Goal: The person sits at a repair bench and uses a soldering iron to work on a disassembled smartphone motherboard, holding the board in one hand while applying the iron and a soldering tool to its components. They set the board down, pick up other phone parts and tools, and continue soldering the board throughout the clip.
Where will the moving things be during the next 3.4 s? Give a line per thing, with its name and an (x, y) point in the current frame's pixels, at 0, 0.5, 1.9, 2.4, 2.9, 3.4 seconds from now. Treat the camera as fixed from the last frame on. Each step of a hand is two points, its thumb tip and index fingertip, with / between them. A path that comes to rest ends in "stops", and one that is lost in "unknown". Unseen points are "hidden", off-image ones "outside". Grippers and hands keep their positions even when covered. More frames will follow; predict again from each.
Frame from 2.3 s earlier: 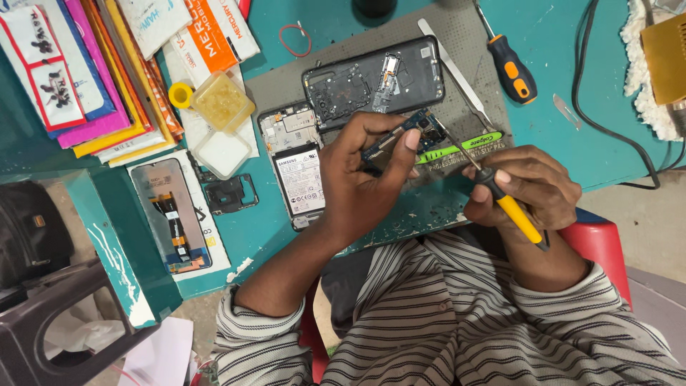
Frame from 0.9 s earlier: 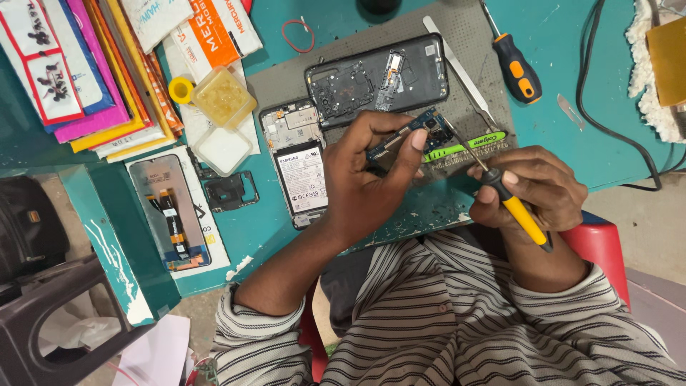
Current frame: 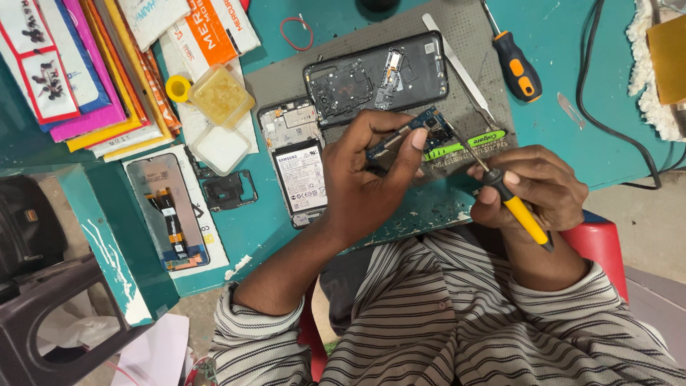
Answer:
yellow-handled soldering iron: (501, 187) (499, 185) (499, 187) (499, 186) (499, 186) (525, 173)
right hand: (487, 180)/(513, 172) (485, 180)/(511, 173) (486, 181)/(513, 173) (486, 181)/(515, 173) (485, 181)/(513, 173) (516, 181)/(549, 164)

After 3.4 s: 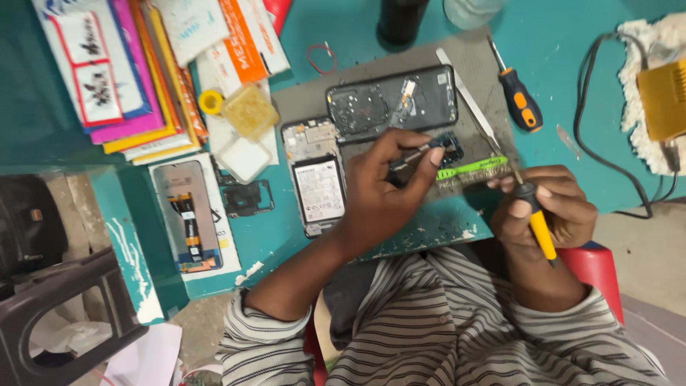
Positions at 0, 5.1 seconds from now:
blue smartphone motherboard: (426, 153) (413, 141)
yellow-handled soldering iron: (526, 197) (661, 168)
left hand: (438, 158)/(429, 148) (414, 154)/(398, 129)
right hand: (518, 204)/(549, 190) (666, 161)/(684, 148)

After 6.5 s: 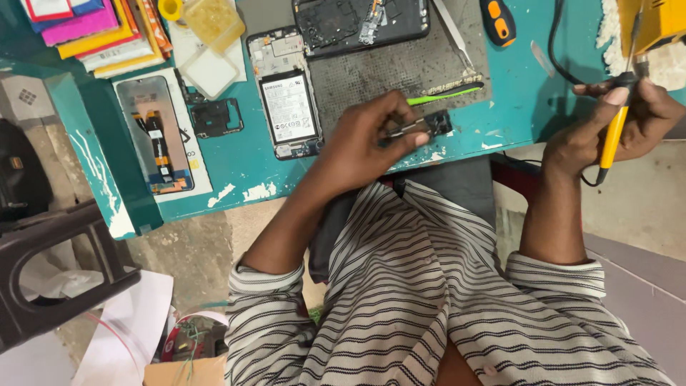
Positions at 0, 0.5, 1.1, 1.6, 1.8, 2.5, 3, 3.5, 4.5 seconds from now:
blue smartphone motherboard: (416, 130) (401, 108) (376, 124) (383, 126) (383, 126) (379, 127) stops
yellow-handled soldering iron: (625, 88) (635, 93) (460, 153) (463, 158) (463, 157) (454, 155) stops
green and black toothbrush: (415, 102) (404, 70) stops
left hand: (422, 134)/(407, 122) (406, 116)/(400, 107) (382, 124)/(381, 120) (391, 126)/(393, 114) (391, 127)/(392, 113) (387, 128)/(390, 115) stops
right hand: (624, 89)/(649, 84) (639, 97)/(666, 87) (450, 145)/(475, 144) (451, 147)/(474, 148) (454, 147)/(475, 150) (440, 145)/(462, 147) stops

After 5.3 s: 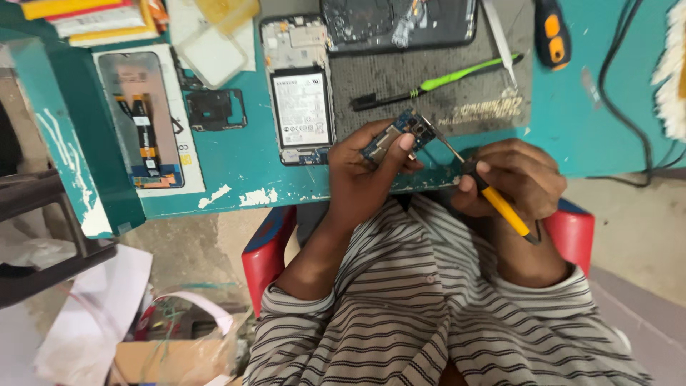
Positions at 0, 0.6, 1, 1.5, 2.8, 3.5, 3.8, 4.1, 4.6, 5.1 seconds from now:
blue smartphone motherboard: (398, 137) (403, 119) (412, 119) (410, 121) (408, 122) (408, 124) (407, 125) (407, 123) (433, 138) (435, 136)
yellow-handled soldering iron: (477, 178) (484, 164) (492, 165) (482, 168) (479, 168) (479, 170) (480, 170) (495, 174) (546, 212) (541, 209)
left hand: (407, 141)/(410, 127) (414, 121)/(415, 106) (422, 120)/(423, 105) (422, 122)/(422, 107) (419, 126)/(421, 110) (420, 126)/(420, 112) (420, 128)/(421, 113) (419, 124)/(421, 107) (448, 139)/(449, 105) (454, 140)/(454, 102)
right hand: (468, 165)/(488, 167) (477, 152)/(495, 153) (483, 153)/(501, 157) (473, 155)/(493, 157) (466, 157)/(489, 160) (467, 158)/(490, 161) (467, 159)/(490, 161) (485, 160)/(507, 158) (535, 203)/(580, 199) (526, 207)/(570, 201)

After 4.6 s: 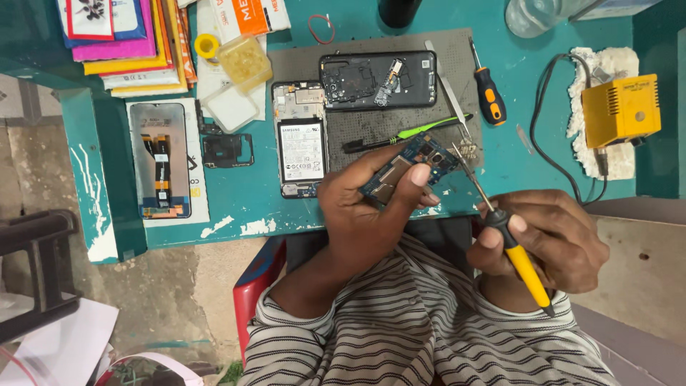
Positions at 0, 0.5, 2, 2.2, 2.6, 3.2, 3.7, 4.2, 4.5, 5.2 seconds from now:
yellow-handled soldering iron: (501, 227) (496, 225) (492, 228) (494, 228) (496, 229) (496, 230) (496, 231) (496, 231) (496, 231) (527, 197)
left hand: (422, 170)/(420, 147) (426, 171)/(424, 144) (427, 176)/(423, 148) (428, 178)/(423, 150) (428, 179)/(424, 151) (428, 180)/(426, 152) (430, 182)/(427, 154) (429, 182)/(426, 156) (430, 182)/(427, 156) (408, 175)/(407, 160)
right hand: (492, 220)/(524, 216) (485, 223)/(517, 217) (481, 224)/(515, 221) (483, 225)/(516, 219) (485, 225)/(520, 220) (484, 224)/(518, 222) (485, 227)/(519, 222) (486, 227)/(521, 223) (484, 227)/(521, 225) (528, 199)/(544, 189)

